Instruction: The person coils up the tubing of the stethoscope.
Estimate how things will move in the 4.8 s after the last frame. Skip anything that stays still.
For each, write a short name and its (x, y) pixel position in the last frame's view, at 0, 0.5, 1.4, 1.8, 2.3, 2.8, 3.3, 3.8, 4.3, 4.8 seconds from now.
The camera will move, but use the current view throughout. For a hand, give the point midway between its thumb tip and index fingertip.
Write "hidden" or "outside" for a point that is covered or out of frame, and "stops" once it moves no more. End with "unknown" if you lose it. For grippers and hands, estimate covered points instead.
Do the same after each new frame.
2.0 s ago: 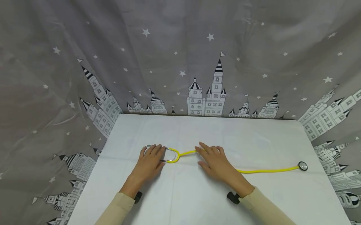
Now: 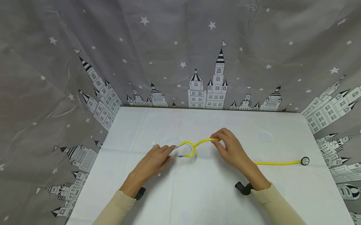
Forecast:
yellow stethoscope: (208, 140) (205, 144) (200, 161) (200, 162) (203, 164) (204, 165) (207, 156) stops
left hand: (168, 153) (174, 157) (184, 161) (185, 162) (190, 163) (190, 165) (188, 165) stops
right hand: (204, 140) (197, 145) (190, 152) (190, 154) (191, 154) (192, 152) (204, 145) (210, 148) (218, 148) (225, 147)

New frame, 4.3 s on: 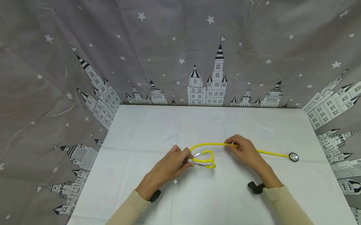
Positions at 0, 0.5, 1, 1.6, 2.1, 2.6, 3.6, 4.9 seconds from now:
yellow stethoscope: (208, 152) (208, 153) (211, 149) (206, 158) (202, 160) (201, 158) (206, 154) (212, 167)
left hand: (186, 162) (186, 163) (185, 159) (181, 152) (180, 151) (180, 152) (186, 157) (199, 169)
right hand: (218, 145) (225, 144) (222, 152) (218, 169) (216, 178) (217, 177) (208, 155) (202, 139)

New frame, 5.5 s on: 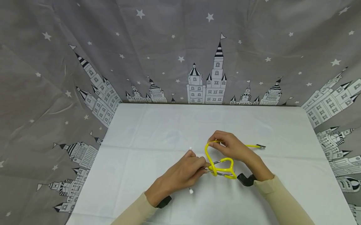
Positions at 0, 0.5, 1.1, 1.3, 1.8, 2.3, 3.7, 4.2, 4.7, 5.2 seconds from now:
yellow stethoscope: (214, 167) (216, 163) (218, 162) (218, 161) (218, 163) (217, 164) (214, 169) (209, 162) (206, 156) (204, 156)
left hand: (200, 171) (200, 165) (202, 163) (203, 161) (203, 161) (203, 160) (201, 168) (195, 160) (190, 154) (188, 153)
right hand: (202, 145) (204, 152) (200, 159) (200, 160) (201, 159) (202, 154) (227, 138) (229, 145) (230, 160) (232, 174)

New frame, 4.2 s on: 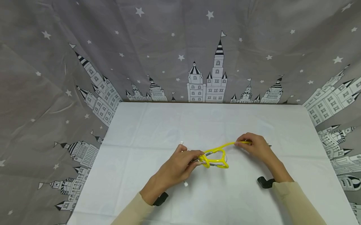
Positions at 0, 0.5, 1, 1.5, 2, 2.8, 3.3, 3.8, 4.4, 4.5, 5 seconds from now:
yellow stethoscope: (209, 161) (207, 155) (204, 155) (202, 155) (205, 157) (210, 159) (211, 160) (213, 162) (217, 167) (219, 169) (220, 171)
left hand: (195, 159) (190, 153) (189, 152) (188, 152) (189, 155) (196, 158) (197, 159) (199, 162) (204, 167) (205, 169) (206, 171)
right hand: (229, 144) (230, 159) (233, 173) (236, 185) (234, 180) (212, 154) (212, 144) (207, 137) (206, 136) (206, 136) (204, 140)

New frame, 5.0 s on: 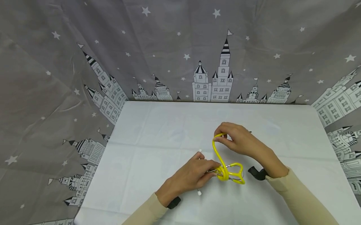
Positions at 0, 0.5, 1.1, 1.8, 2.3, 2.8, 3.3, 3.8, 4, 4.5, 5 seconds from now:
yellow stethoscope: (225, 171) (225, 171) (225, 171) (225, 172) (223, 172) (223, 174) (222, 174) (222, 175) (222, 174) (215, 161) (208, 152)
left hand: (211, 171) (211, 171) (211, 170) (214, 169) (213, 169) (213, 170) (212, 172) (213, 173) (212, 171) (204, 159) (198, 150)
right hand: (209, 140) (208, 144) (208, 149) (204, 154) (204, 153) (209, 149) (218, 142) (225, 142) (225, 143) (225, 152) (227, 166)

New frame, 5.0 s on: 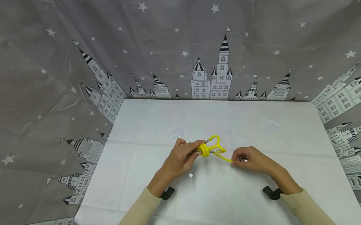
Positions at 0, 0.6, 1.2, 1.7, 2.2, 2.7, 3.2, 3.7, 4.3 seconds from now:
yellow stethoscope: (207, 150) (204, 147) (202, 148) (207, 152) (215, 159) (221, 164) (225, 170) (227, 174) (228, 176)
left hand: (197, 148) (192, 143) (191, 145) (195, 149) (202, 156) (208, 162) (213, 168) (214, 172) (216, 173)
right hand: (226, 164) (224, 177) (223, 184) (225, 174) (221, 158) (222, 148) (219, 146) (218, 151) (215, 156)

